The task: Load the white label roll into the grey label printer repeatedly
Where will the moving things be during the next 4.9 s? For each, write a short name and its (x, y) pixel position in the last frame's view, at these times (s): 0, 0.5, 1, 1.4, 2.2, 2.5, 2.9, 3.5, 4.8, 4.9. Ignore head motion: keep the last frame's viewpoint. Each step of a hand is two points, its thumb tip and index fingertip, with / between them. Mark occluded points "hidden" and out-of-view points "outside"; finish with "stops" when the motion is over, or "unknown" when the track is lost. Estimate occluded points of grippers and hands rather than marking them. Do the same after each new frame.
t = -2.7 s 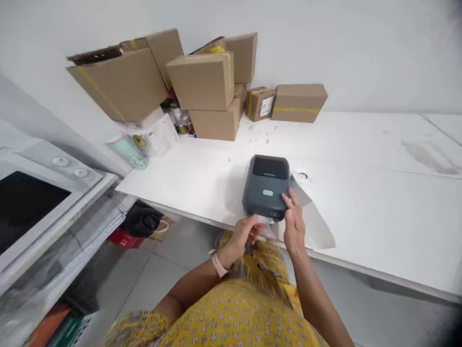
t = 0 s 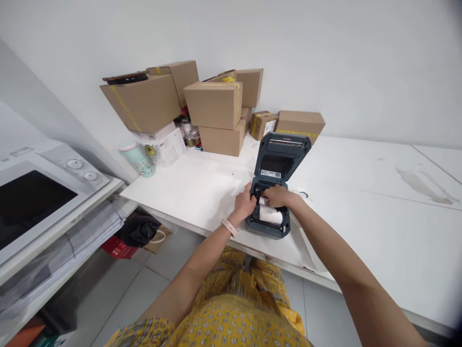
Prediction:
grey label printer: (271, 198) (271, 195) (270, 196) (271, 195) (270, 196) (272, 180) (271, 185) (270, 189) stops
large white label roll: (302, 197) (302, 197) (302, 197) (302, 197) (276, 193) (266, 192) (265, 195) stops
small white label roll: (266, 201) (289, 210) (315, 220) stops

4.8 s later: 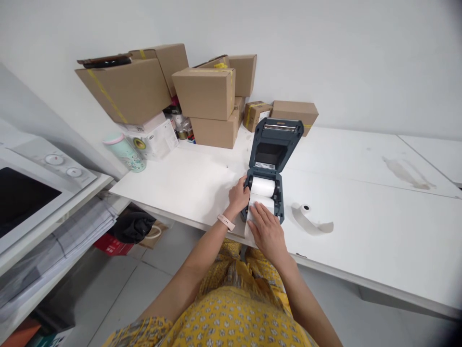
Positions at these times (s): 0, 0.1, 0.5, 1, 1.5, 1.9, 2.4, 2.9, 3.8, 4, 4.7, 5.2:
grey label printer: (266, 181) (266, 181) (266, 182) (266, 181) (265, 181) (266, 187) (266, 193) (267, 189) (265, 195) stops
left hand: (246, 188)/(247, 177) (246, 188)/(247, 177) (246, 188)/(248, 177) (250, 191)/(247, 179) (251, 206)/(243, 190) (255, 213)/(235, 193) (254, 188)/(252, 173) (262, 189)/(264, 171) (261, 232)/(255, 240) (260, 232)/(254, 241) (253, 228)/(250, 235) (244, 211)/(241, 198)
right hand: (251, 221)/(249, 206) (252, 221)/(249, 206) (253, 222)/(250, 209) (251, 223)/(251, 209) (302, 136)/(304, 124) (294, 163)/(287, 154) (275, 193)/(268, 201) (269, 184)/(264, 176) (281, 214)/(269, 203) (280, 212)/(267, 201) (266, 204)/(264, 201) (282, 218)/(287, 201)

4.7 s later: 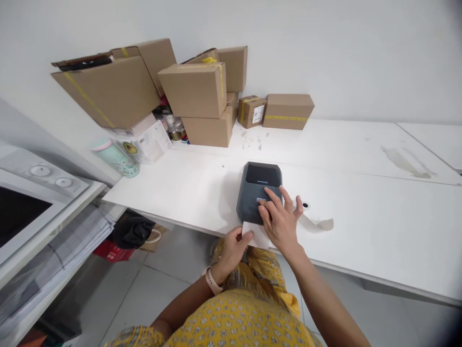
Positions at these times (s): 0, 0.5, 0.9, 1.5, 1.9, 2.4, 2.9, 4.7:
grey label printer: (259, 193) (261, 195) (261, 196) (260, 182) (262, 180) (260, 179) (261, 186) (259, 185)
large white label roll: (259, 188) (259, 188) (259, 188) (259, 188) (259, 188) (256, 187) (300, 184) (289, 187)
small white label roll: (305, 207) (305, 207) (305, 207) hidden hidden hidden hidden (261, 191)
left hand: (250, 231)/(247, 238) (239, 215)/(236, 200) (236, 209)/(236, 196) (241, 189)/(239, 183) (245, 191)/(244, 183) (242, 191)/(245, 186) stops
right hand: (261, 206)/(259, 203) (280, 220)/(284, 202) (285, 219)/(287, 199) (281, 139)/(294, 111) (260, 169)/(258, 156) (256, 197)/(248, 172) (296, 184)/(298, 168) (256, 195)/(251, 189)

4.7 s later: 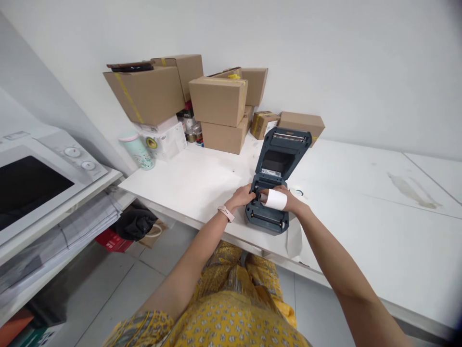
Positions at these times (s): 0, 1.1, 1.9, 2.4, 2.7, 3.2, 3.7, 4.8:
grey label printer: (269, 191) (271, 189) (271, 187) (273, 188) (274, 187) (276, 195) (278, 194) (275, 197)
left hand: (253, 195)/(256, 191) (257, 194)/(255, 188) (265, 212)/(253, 192) (266, 214)/(257, 192) (268, 222)/(243, 198) (255, 213)/(275, 236) (274, 225)/(276, 235) (254, 221)/(259, 209)
right hand: (265, 200)/(261, 194) (256, 225)/(258, 207) (269, 232)/(261, 219) (298, 123)/(292, 127) (306, 140)/(293, 138) (303, 170)/(289, 162) (305, 171)/(289, 164) (285, 222)/(277, 206)

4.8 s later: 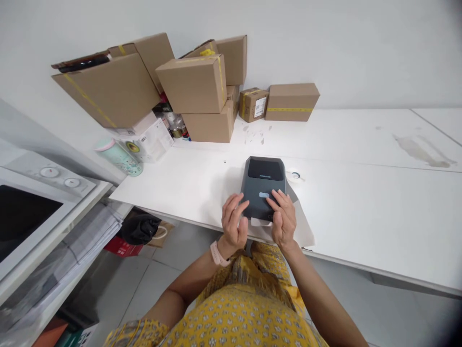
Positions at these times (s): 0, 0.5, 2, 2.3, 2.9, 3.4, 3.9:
grey label printer: (264, 189) (264, 187) (261, 186) (263, 189) (266, 183) (265, 177) (264, 178)
left hand: (243, 219)/(249, 204) (248, 206)/(258, 200) (262, 221)/(259, 234) (246, 217)/(248, 231) (247, 180)/(243, 169) (250, 186)/(246, 171) (244, 186)/(243, 170)
right hand: (278, 213)/(268, 198) (278, 215)/(268, 199) (263, 198)/(260, 198) (267, 217)/(272, 199) (292, 171)/(303, 148) (262, 185)/(257, 181) unknown

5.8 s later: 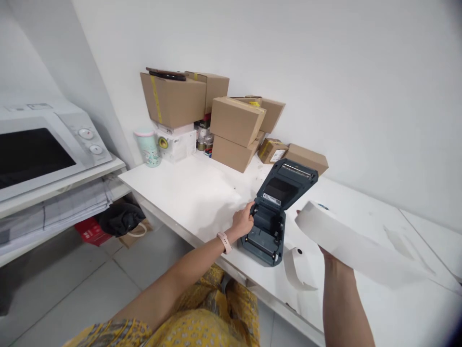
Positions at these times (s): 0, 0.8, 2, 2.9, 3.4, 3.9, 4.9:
grey label printer: (267, 220) (271, 214) (276, 223) (270, 224) (272, 220) (273, 215) (268, 228)
large white label roll: (313, 218) (263, 216) hidden hidden hidden hidden hidden
left hand: (248, 217)/(253, 203) (249, 216)/(254, 202) (254, 271)/(263, 265) (248, 270)/(255, 267) unknown
right hand: (297, 219)/(295, 212) (259, 219)/(259, 208) (291, 235)/(280, 221) (263, 230)/(264, 212) unknown

